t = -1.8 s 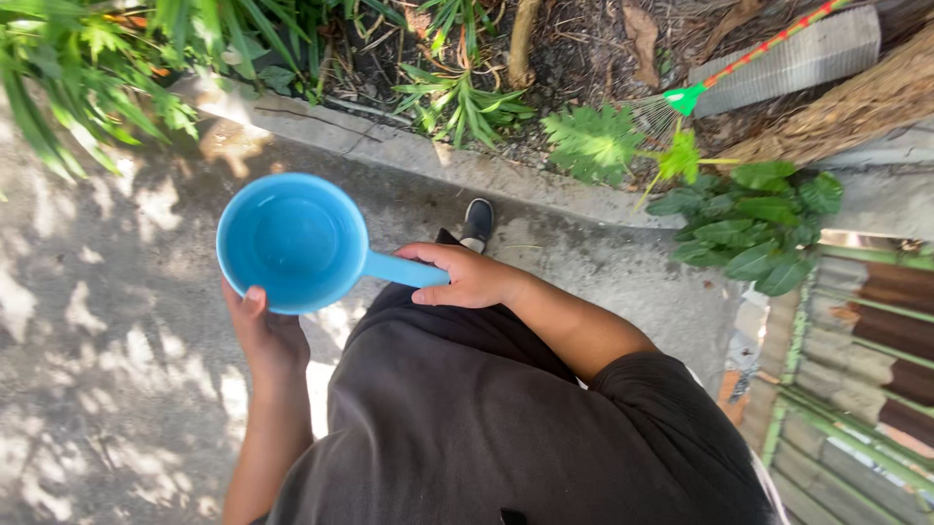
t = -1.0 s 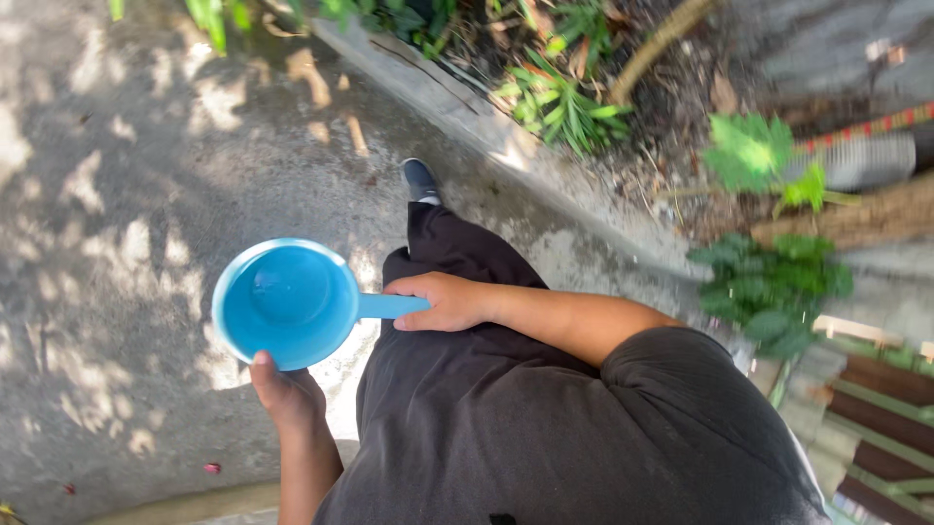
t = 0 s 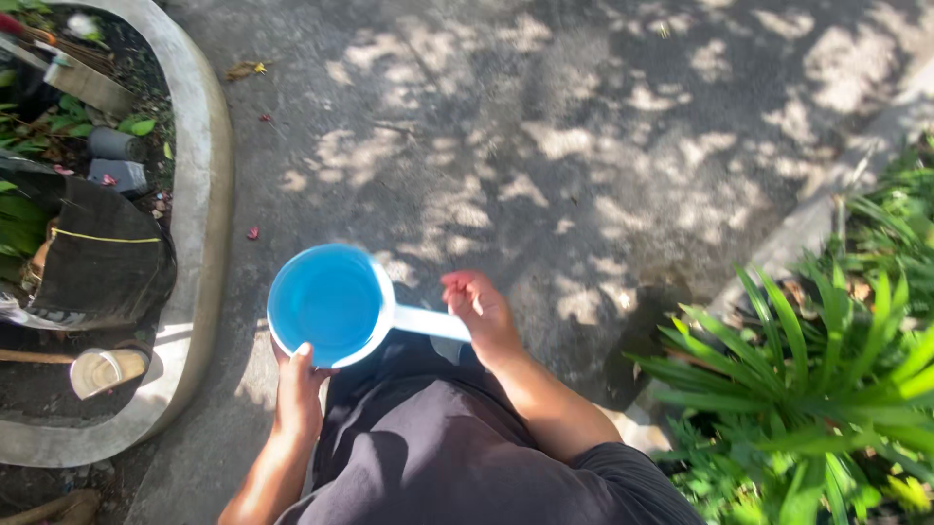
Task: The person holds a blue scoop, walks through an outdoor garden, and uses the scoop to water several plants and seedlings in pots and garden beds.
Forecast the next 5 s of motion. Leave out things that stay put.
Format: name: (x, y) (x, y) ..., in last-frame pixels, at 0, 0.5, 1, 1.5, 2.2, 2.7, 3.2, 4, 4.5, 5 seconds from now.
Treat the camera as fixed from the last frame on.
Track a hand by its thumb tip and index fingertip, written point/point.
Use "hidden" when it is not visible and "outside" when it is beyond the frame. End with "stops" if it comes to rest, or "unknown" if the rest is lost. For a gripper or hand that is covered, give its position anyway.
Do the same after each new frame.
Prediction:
blue plastic water scoop: (334, 306) (152, 126) outside outside outside outside outside outside outside outside
left hand: (306, 344)/(287, 310) (121, 168)/(154, 157) outside outside outside outside outside outside outside outside
right hand: (458, 293)/(453, 281) (231, 139)/(230, 120) outside outside outside outside outside outside outside outside

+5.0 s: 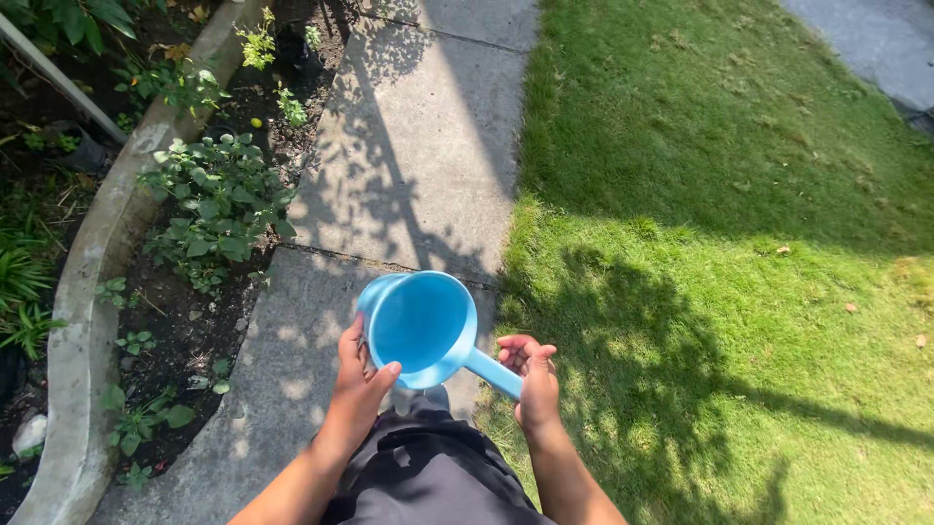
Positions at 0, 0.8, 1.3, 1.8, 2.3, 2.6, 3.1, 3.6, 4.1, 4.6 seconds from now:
blue plastic water scoop: (423, 332) (442, 49) outside outside outside outside outside outside outside outside
left hand: (396, 364)/(364, 314) (411, 47)/(405, 44) outside outside outside outside outside outside outside outside
right hand: (554, 343)/(503, 343) (518, 66)/(484, 90) (533, 2)/(506, 24) outside outside outside outside outside outside outside

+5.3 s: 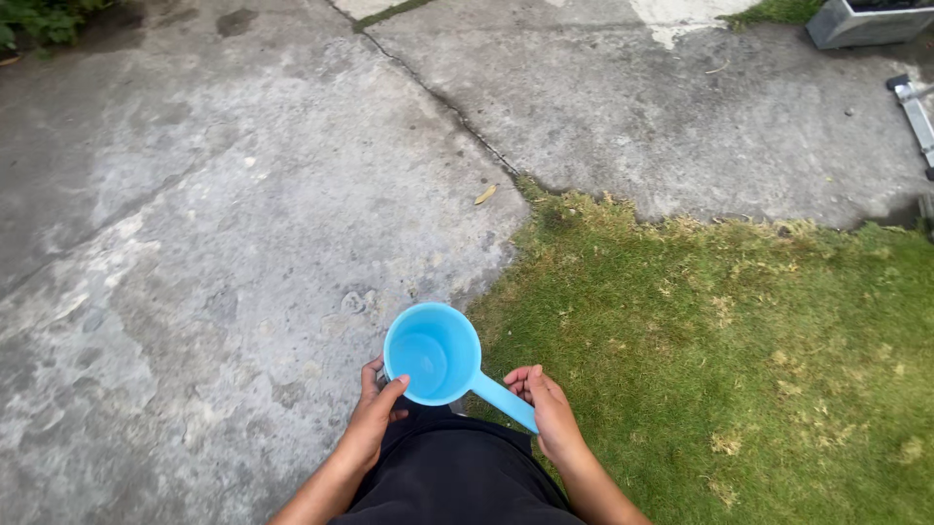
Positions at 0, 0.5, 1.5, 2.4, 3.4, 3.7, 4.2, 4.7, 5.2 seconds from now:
blue plastic water scoop: (435, 356) (501, 159) outside outside outside outside outside outside outside
left hand: (401, 376)/(388, 357) (470, 154)/(467, 153) outside outside outside outside outside outside outside
right hand: (539, 366)/(510, 380) (575, 196)/(547, 206) outside outside outside outside outside outside outside

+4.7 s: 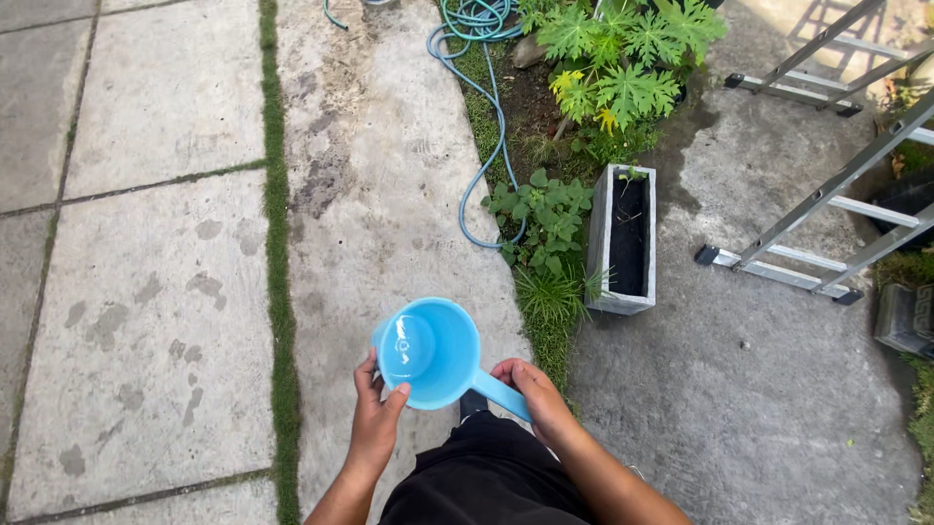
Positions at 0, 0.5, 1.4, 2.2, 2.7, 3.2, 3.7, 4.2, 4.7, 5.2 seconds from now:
blue plastic water scoop: (430, 354) (340, 244) (296, 59) outside outside outside outside outside outside outside
left hand: (404, 387)/(379, 353) (313, 268)/(310, 271) (263, 57)/(270, 66) outside outside outside outside outside outside outside
right hand: (515, 366)/(494, 379) (428, 225)/(410, 243) (339, 71)/(330, 88) outside outside outside outside outside outside outside

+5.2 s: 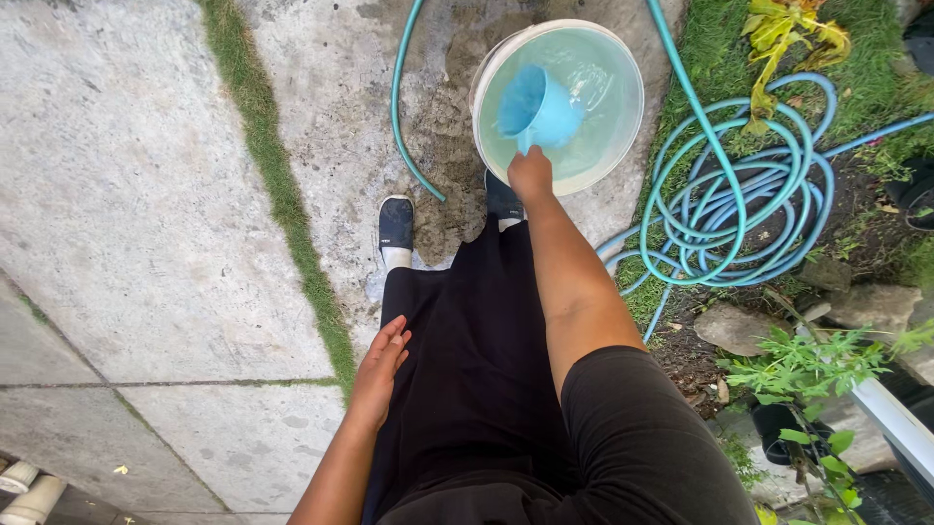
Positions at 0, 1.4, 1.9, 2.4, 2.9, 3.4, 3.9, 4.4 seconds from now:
blue plastic water scoop: (537, 109) outside outside outside outside outside outside outside
left hand: (397, 339)/(403, 320) outside outside outside outside outside outside outside
right hand: (518, 150)/(527, 154) outside outside outside outside outside outside outside

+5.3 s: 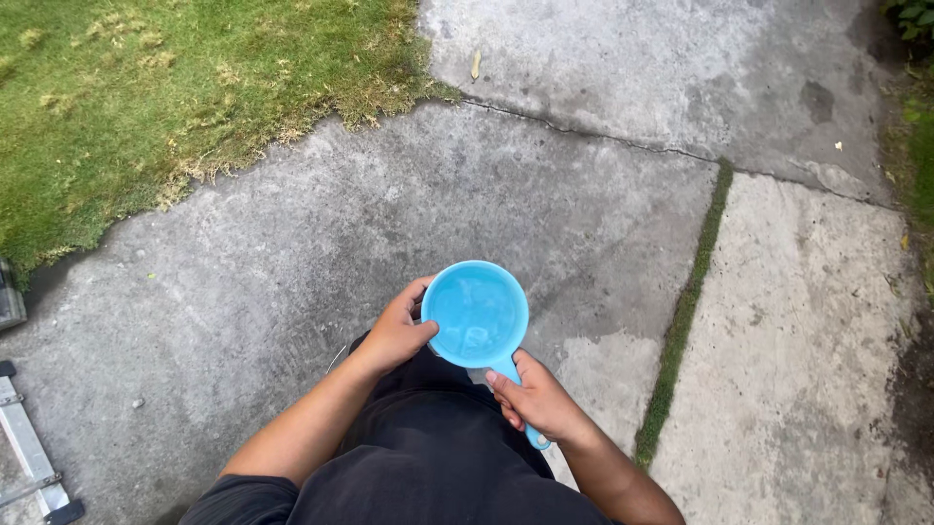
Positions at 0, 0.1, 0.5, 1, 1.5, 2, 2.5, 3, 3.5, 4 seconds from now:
blue plastic water scoop: (476, 318) (482, 270) (485, 84) outside outside outside outside outside outside outside
left hand: (437, 326)/(448, 284) (445, 279)/(455, 239) (452, 85)/(462, 54) outside outside outside outside outside outside outside
right hand: (488, 375)/(486, 366) (495, 323)/(491, 317) (491, 124)/(495, 129) outside outside outside outside outside outside outside

